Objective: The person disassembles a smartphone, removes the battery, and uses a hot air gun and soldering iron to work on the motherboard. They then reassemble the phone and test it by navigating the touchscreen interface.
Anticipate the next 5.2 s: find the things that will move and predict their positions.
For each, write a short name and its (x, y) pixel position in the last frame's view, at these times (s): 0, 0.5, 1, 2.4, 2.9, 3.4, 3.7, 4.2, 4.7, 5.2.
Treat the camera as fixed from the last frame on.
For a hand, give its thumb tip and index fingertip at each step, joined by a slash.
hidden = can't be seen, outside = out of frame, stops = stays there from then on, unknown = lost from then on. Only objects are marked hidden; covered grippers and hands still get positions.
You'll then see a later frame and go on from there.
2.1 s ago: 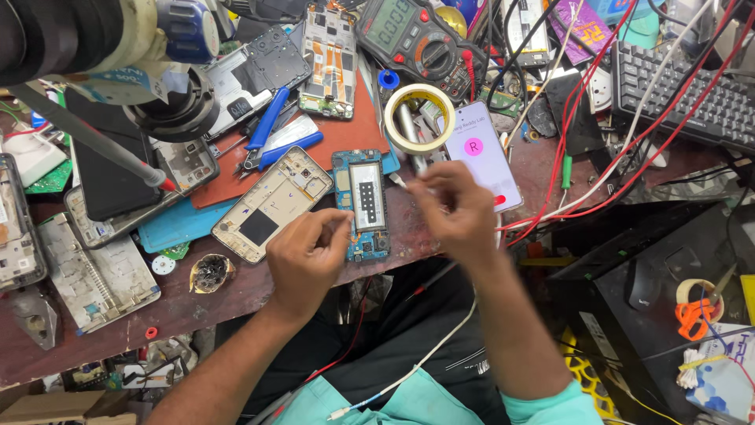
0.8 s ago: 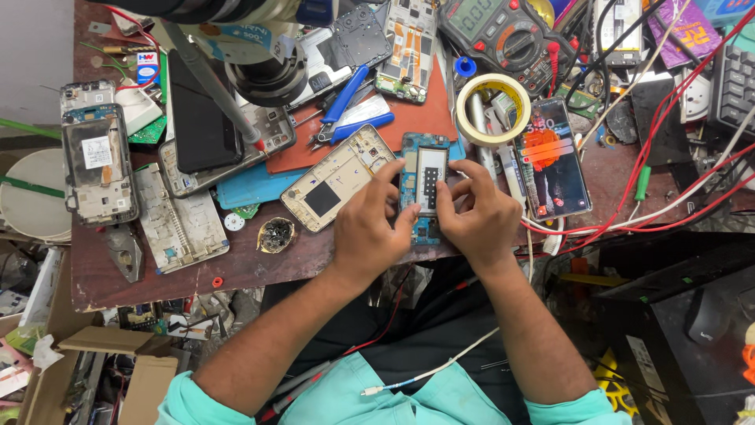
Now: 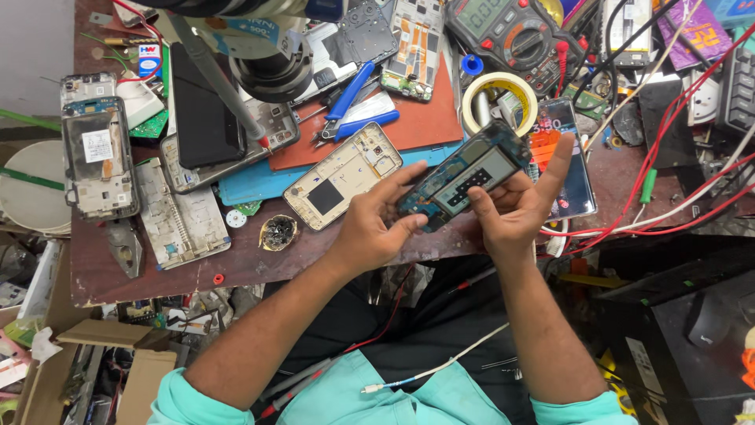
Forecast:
opened phone with blue circuit board: (464, 177) (452, 174) (449, 174) (446, 175) (445, 174) (446, 174) (445, 174) (440, 174) (409, 203) (424, 175)
left hand: (423, 220)/(421, 166) (397, 190)/(397, 155) (398, 190)/(395, 160) (393, 186)/(391, 159) (394, 187)/(391, 161) (396, 187)/(392, 161) (396, 187)/(392, 161) (401, 196)/(378, 151) (387, 182)/(358, 142) (417, 198)/(394, 137)
right hand: (473, 189)/(568, 146) (463, 195)/(523, 131) (462, 193)/(518, 130) (459, 194)/(513, 130) (460, 193)/(513, 130) (460, 194)/(515, 130) (460, 195)/(514, 130) (468, 190)/(509, 137) (435, 235)/(426, 208) (427, 212)/(431, 169)

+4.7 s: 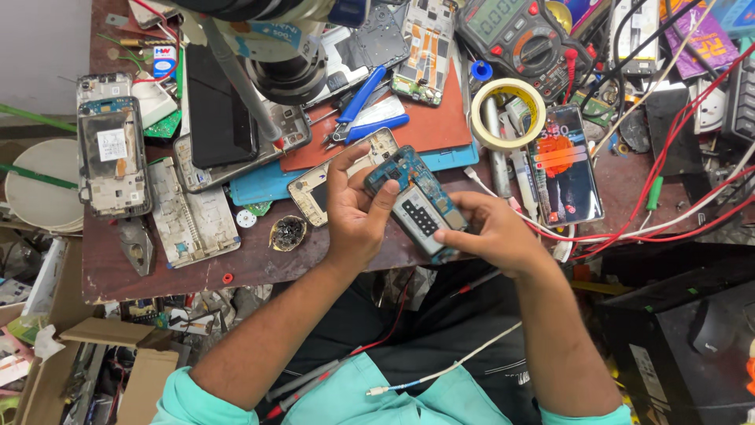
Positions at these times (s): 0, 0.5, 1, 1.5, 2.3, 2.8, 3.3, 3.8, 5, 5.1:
opened phone with blue circuit board: (415, 205) (428, 175) (429, 173) (429, 175) (428, 175) (429, 175) (429, 176) (440, 156) (434, 167) (433, 168)
left hand: (394, 184)/(366, 144) (423, 201)/(401, 140) (422, 205)/(400, 141) (419, 203)/(397, 142) (421, 203)/(398, 141) (421, 202)/(399, 141) (421, 202)/(397, 139) (428, 211)/(432, 186) (437, 217)/(435, 197) (437, 218)/(435, 198)
right hand: (440, 239)/(431, 211) (432, 215)/(437, 172) (430, 217)/(435, 175) (429, 215)/(434, 176) (429, 215)/(435, 178) (428, 214)/(434, 173) (427, 211)/(433, 169) (436, 188)/(466, 142) (388, 41)/(412, 27) (375, 35)/(401, 17)

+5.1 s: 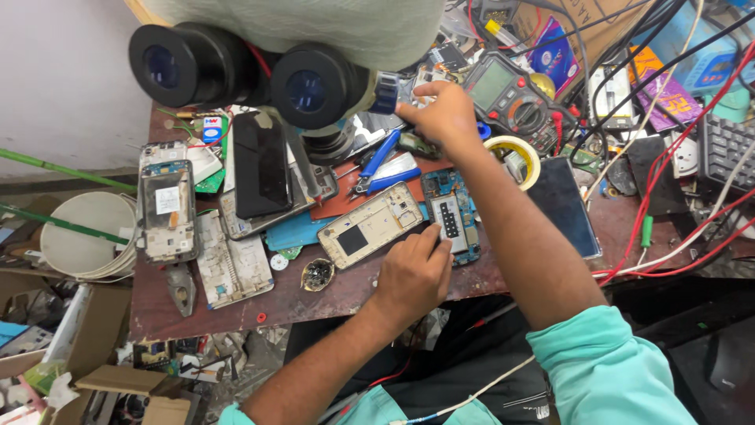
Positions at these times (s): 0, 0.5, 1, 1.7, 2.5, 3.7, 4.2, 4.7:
opened phone with blue circuit board: (451, 216) (449, 186) stops
opened black phone with silver battery: (377, 122) (489, 82) (431, 248) stops
grey electric screwdriver: (501, 201) (501, 201) (501, 201) (508, 200) (513, 311) (561, 208) (566, 234) (553, 240)
black plastic motherboard cover: hidden (524, 52) (431, 205) (436, 215) (438, 216) (433, 217) stops
left hand: (449, 259)/(447, 240) (452, 254)/(441, 226) (436, 239)/(435, 213) (436, 245)/(434, 216) (437, 244)/(436, 219) (438, 246)/(427, 212) stops
right hand: (389, 100)/(410, 85) (544, 37)/(539, 23) (492, 177)/(504, 180) (494, 223)/(501, 173) (544, 336)/(525, 350) (535, 212)/(551, 192) (565, 233)/(564, 216) (547, 239)/(550, 222)

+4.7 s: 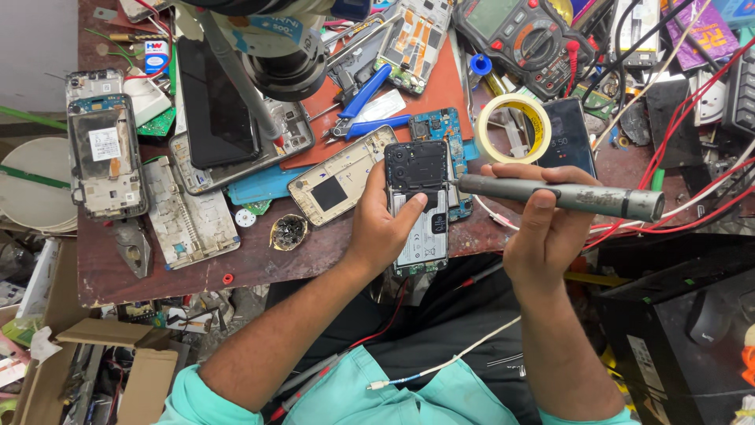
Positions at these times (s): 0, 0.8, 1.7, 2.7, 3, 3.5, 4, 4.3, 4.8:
grey electric screwdriver: (558, 195) (533, 198) (530, 195) (559, 193) (549, 190) (543, 196) (549, 196) (558, 202) (576, 195)
left hand: (423, 197)/(410, 159) (422, 198)/(405, 156) (436, 211)/(431, 201) (441, 211)/(435, 201) stops
right hand: (545, 194)/(550, 174) (516, 196)/(514, 176) (518, 190)/(518, 168) (560, 193)/(560, 174) (543, 190)/(551, 171) (527, 190)/(537, 168) (533, 196)/(545, 172) (551, 201)/(557, 179) (582, 195)/(573, 176)

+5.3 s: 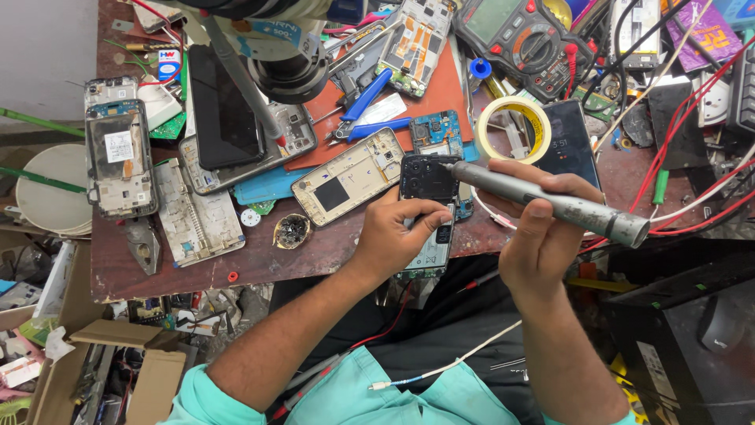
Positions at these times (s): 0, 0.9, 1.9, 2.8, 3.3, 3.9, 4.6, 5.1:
grey electric screwdriver: (549, 202) (543, 211) (552, 217) (563, 222) (527, 237) (516, 232) (520, 237) (506, 240)
black plastic motherboard cover: (429, 177) (434, 182) (437, 182) (440, 181) stops
right hand: (538, 206)/(549, 179) (523, 212)/(538, 184) (542, 220)/(549, 197) (552, 229)/(567, 201) (515, 242)/(532, 214) (497, 236)/(518, 213) (502, 243)/(522, 215) (482, 245)/(504, 219)

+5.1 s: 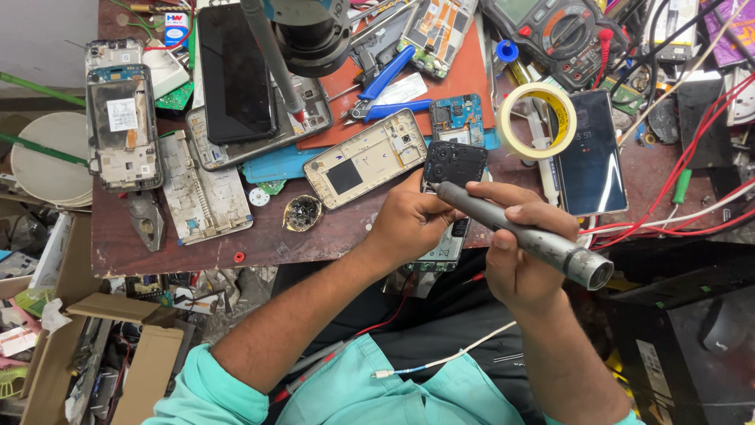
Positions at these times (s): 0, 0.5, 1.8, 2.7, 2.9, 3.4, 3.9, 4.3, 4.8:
opened black phone with silver battery: (447, 207) (447, 206) (440, 205) (455, 178) (490, 153) (517, 162) (506, 164) (471, 190) (457, 192)
grey electric screwdriver: (523, 233) (525, 233) (575, 211) (521, 192) (546, 173) (575, 186) (564, 184) (524, 197) (511, 200)
black plastic motherboard cover: (455, 163) (456, 163) (449, 167) (453, 121) (505, 102) (530, 105) (515, 108) (465, 138) (383, 174)
left hand: (461, 213)/(463, 207) (462, 214)/(461, 206) (458, 215)/(463, 199) (460, 161)/(462, 158) (447, 82)/(436, 82) (424, 66)/(425, 63) (458, 56)/(458, 43) (466, 174)/(463, 108) (379, 170)/(373, 151)
right hand: (497, 236)/(521, 210) (502, 237)/(525, 209) (570, 206)/(581, 186) (488, 186)/(486, 175) (515, 167)/(514, 165) (549, 176)/(552, 172) (535, 176)/(539, 172) (494, 202)/(497, 193) (485, 199)/(479, 183)

